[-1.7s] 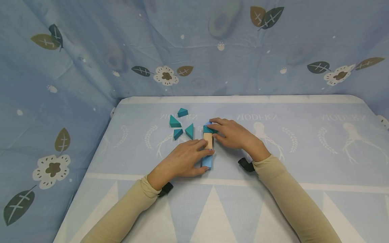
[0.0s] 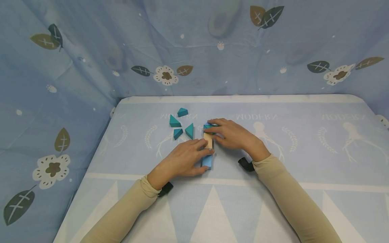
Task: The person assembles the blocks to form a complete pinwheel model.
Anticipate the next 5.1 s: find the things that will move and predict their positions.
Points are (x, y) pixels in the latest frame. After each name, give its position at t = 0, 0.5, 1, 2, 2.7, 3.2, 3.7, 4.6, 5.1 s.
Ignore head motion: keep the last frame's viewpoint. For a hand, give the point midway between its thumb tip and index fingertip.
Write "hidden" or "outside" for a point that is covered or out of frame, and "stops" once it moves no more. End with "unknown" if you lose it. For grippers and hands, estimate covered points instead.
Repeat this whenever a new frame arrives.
large teal triangular block: hidden hidden (234, 131) (234, 130) (232, 127) (231, 123) (228, 118) (220, 113) (218, 111)
right hand: (207, 135) (209, 132) (227, 122) (239, 134) (236, 132) (235, 129) (229, 123) (217, 117) (213, 115)

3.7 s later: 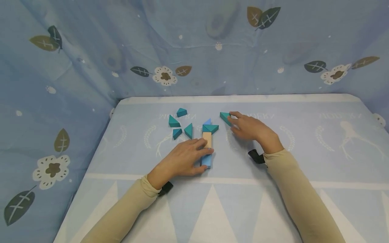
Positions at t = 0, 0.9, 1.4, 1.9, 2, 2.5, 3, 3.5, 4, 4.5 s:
large teal triangular block: (226, 118) (219, 113) (216, 111) (214, 111) (214, 111) (211, 112) (208, 114) (206, 115) stops
right hand: (228, 123) (215, 117) (212, 115) (210, 116) (210, 117) (208, 119) (206, 121) (204, 123) stops

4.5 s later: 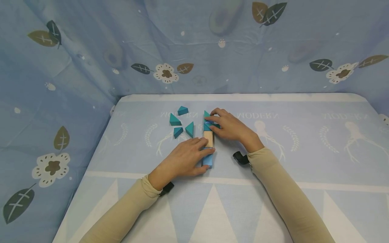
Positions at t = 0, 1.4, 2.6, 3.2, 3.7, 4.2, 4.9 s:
large teal triangular block: (190, 129) (190, 129) (190, 129) (189, 130) (189, 131) (185, 136) (182, 139)
left hand: (210, 159) (211, 159) (195, 136) (192, 132) (189, 135) (183, 140) (183, 136)
right hand: (206, 123) (206, 124) (208, 133) (204, 152) (203, 154) stops

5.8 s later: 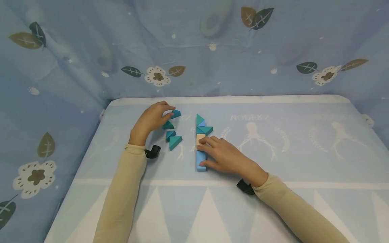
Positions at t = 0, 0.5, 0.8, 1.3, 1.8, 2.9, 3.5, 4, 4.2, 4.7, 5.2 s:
small teal triangular block: (176, 113) (177, 113) (179, 114) (182, 115) (187, 119) (194, 123) stops
left hand: (173, 112) (173, 116) (176, 117) (178, 119) (183, 121) (191, 125) (191, 125) (191, 125) (191, 125) (186, 119) (160, 117)

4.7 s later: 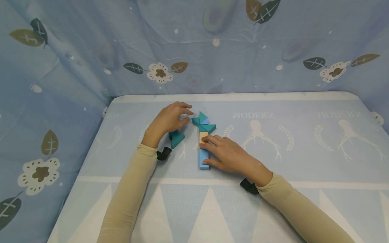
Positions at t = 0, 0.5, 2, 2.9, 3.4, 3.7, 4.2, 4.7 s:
large teal triangular block: hidden (169, 122) (176, 121) (176, 121) (177, 121) (178, 122) (179, 122) (181, 122)
left hand: (189, 117) (162, 115) (173, 121) (169, 120) (170, 120) (172, 121) (174, 120) (176, 121)

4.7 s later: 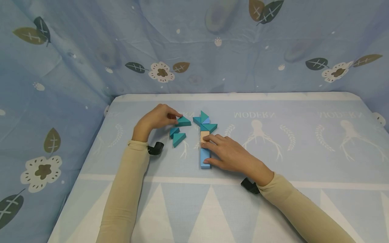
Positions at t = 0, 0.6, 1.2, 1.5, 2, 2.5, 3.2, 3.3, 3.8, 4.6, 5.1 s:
large teal triangular block: (183, 122) (187, 122) (190, 122) stops
left hand: (178, 120) (182, 120) (185, 120) (186, 120) (185, 120) (187, 121) (187, 122) (187, 122) (187, 122) (185, 122) (172, 119)

